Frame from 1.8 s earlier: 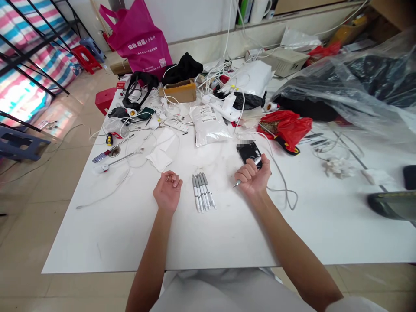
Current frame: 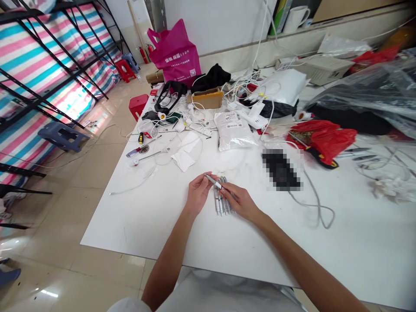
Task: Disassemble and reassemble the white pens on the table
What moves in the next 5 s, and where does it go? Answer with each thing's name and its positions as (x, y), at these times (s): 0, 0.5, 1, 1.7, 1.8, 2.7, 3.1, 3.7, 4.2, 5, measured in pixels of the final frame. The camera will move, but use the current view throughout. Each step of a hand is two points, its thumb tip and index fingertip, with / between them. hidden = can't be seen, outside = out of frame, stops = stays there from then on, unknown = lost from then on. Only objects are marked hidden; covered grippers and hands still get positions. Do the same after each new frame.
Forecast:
white pen: (220, 186) (221, 183) (222, 186) (223, 186) (223, 187) (228, 187) stops
grey pen grip section: (211, 179) (211, 177) (213, 180) (211, 180) (211, 181) (200, 175) (197, 174) (191, 174) (194, 174) (215, 181)
left hand: (207, 178)/(211, 174) (214, 181)/(213, 170) (216, 183)/(213, 181) (218, 185)/(212, 184) (218, 184)/(213, 182) (197, 173)/(204, 172) (194, 172)/(201, 170) (189, 171)/(194, 173) (192, 171)/(198, 173) (223, 186)/(220, 181)
right hand: (223, 192)/(217, 190) (225, 189)/(219, 185) (224, 190)/(222, 188) (224, 190)/(223, 188) (223, 190)/(222, 185) (228, 189)/(218, 181) (228, 189)/(218, 182) (226, 187)/(222, 182) (226, 187)/(222, 181) (224, 188)/(226, 186)

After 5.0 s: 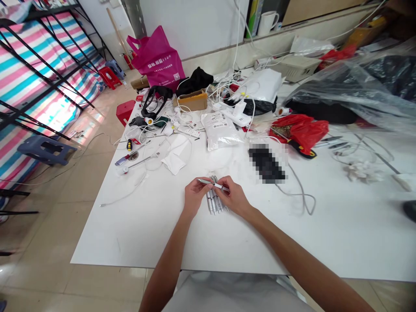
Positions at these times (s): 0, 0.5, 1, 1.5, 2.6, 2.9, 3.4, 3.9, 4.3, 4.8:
white pen: (219, 186) (215, 185) (213, 184) (214, 184) (213, 183) (213, 185) (218, 186) (223, 186) (226, 191) (227, 190)
grey pen grip section: (205, 181) (202, 181) (201, 180) (202, 181) (203, 179) (201, 180) (193, 180) (183, 176) (205, 186) (213, 185)
left hand: (212, 185)/(210, 181) (210, 184)/(209, 182) (209, 184)/(208, 181) (210, 184)/(209, 181) (204, 181)/(206, 175) (204, 180)/(203, 181) (197, 178)/(197, 179) (175, 173)/(181, 169) (202, 180)/(212, 186) (207, 180)/(218, 180)

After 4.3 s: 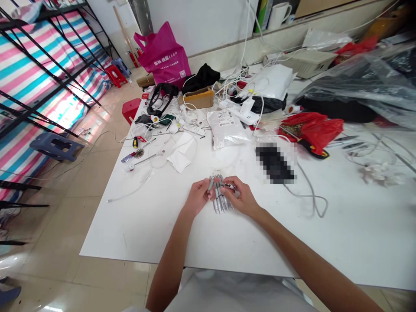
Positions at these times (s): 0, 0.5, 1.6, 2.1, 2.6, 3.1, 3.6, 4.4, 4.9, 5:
grey pen grip section: (211, 185) (219, 184) (217, 190) (217, 189) (217, 190) (220, 185) (219, 183) (218, 189) stops
left hand: (208, 178)/(218, 184) (213, 179)/(224, 178) (215, 181)/(224, 177) (215, 181)/(223, 176) (215, 181)/(224, 177) (213, 182)/(219, 173) (215, 183)/(218, 180) (208, 175)/(223, 176) stops

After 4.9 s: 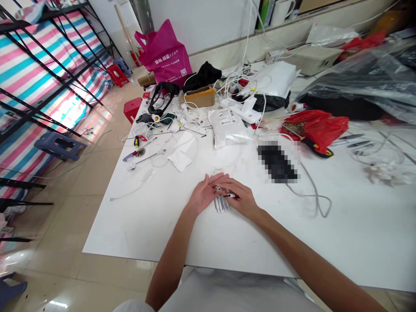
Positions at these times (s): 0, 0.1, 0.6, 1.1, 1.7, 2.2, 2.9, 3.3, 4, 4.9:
white pen: (231, 195) (231, 195) (231, 195) (231, 195) (231, 195) (230, 195) (229, 194) (229, 195) (228, 196) (234, 186)
right hand: (225, 191)/(217, 186) (226, 191)/(218, 186) (226, 191)/(218, 186) (226, 191)/(218, 186) (224, 191)/(218, 187) (225, 192)/(216, 187) (224, 191)/(217, 186) (225, 192)/(216, 187) (225, 192)/(214, 187) (223, 185)/(226, 178)

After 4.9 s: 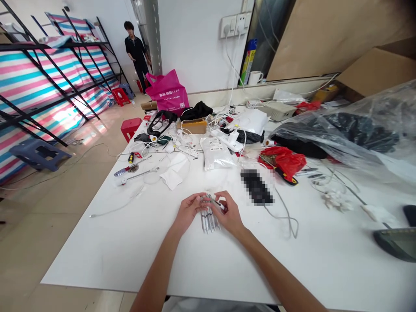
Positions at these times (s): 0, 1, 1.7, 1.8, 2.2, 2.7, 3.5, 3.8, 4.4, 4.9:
grey pen grip section: (203, 202) (196, 198) (196, 198) (197, 199) (194, 200) (189, 199) (197, 204) (198, 206) (198, 203) (197, 202)
left hand: (200, 196)/(206, 195) (198, 195)/(201, 196) (204, 200)/(202, 198) (203, 201)/(202, 198) (203, 202)/(204, 197) (199, 198)/(200, 198) (208, 205)/(209, 201) (207, 206)/(210, 204) (204, 205)/(208, 198) (206, 204)/(203, 199)
right hand: (210, 204)/(214, 198) (218, 200)/(216, 198) (215, 202)/(213, 200) (215, 202)/(213, 201) (215, 202)/(212, 201) (217, 200)/(215, 199) (216, 204)/(211, 205) (213, 206)/(210, 204) (215, 203)/(211, 201) (212, 206)/(207, 202)

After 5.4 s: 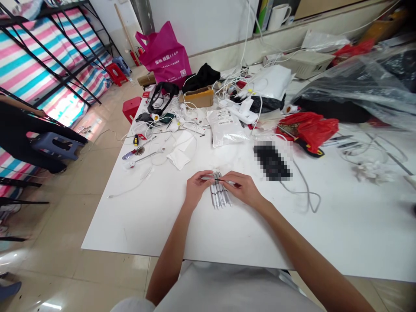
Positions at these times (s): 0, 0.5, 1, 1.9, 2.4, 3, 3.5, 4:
white pen: (230, 183) (232, 182) (229, 185) (225, 189) (226, 190) (228, 181) (241, 165) (232, 167)
grey pen grip section: (207, 178) (211, 182) (211, 183) hidden hidden (211, 193) (205, 197) (204, 198)
left hand: (215, 180)/(212, 173) (217, 185)/(218, 182) (217, 186)/(216, 180) (196, 168)/(223, 174) (200, 169)/(225, 176) (214, 181)/(220, 186) (209, 175)/(212, 178) (208, 174)/(217, 174)
right hand: (222, 183)/(218, 180) (225, 185)/(222, 176) (221, 188)/(216, 186) (219, 189)/(215, 188) (218, 189)/(215, 188) (220, 184)/(221, 179) (240, 165)/(237, 162) (236, 169)/(226, 165)

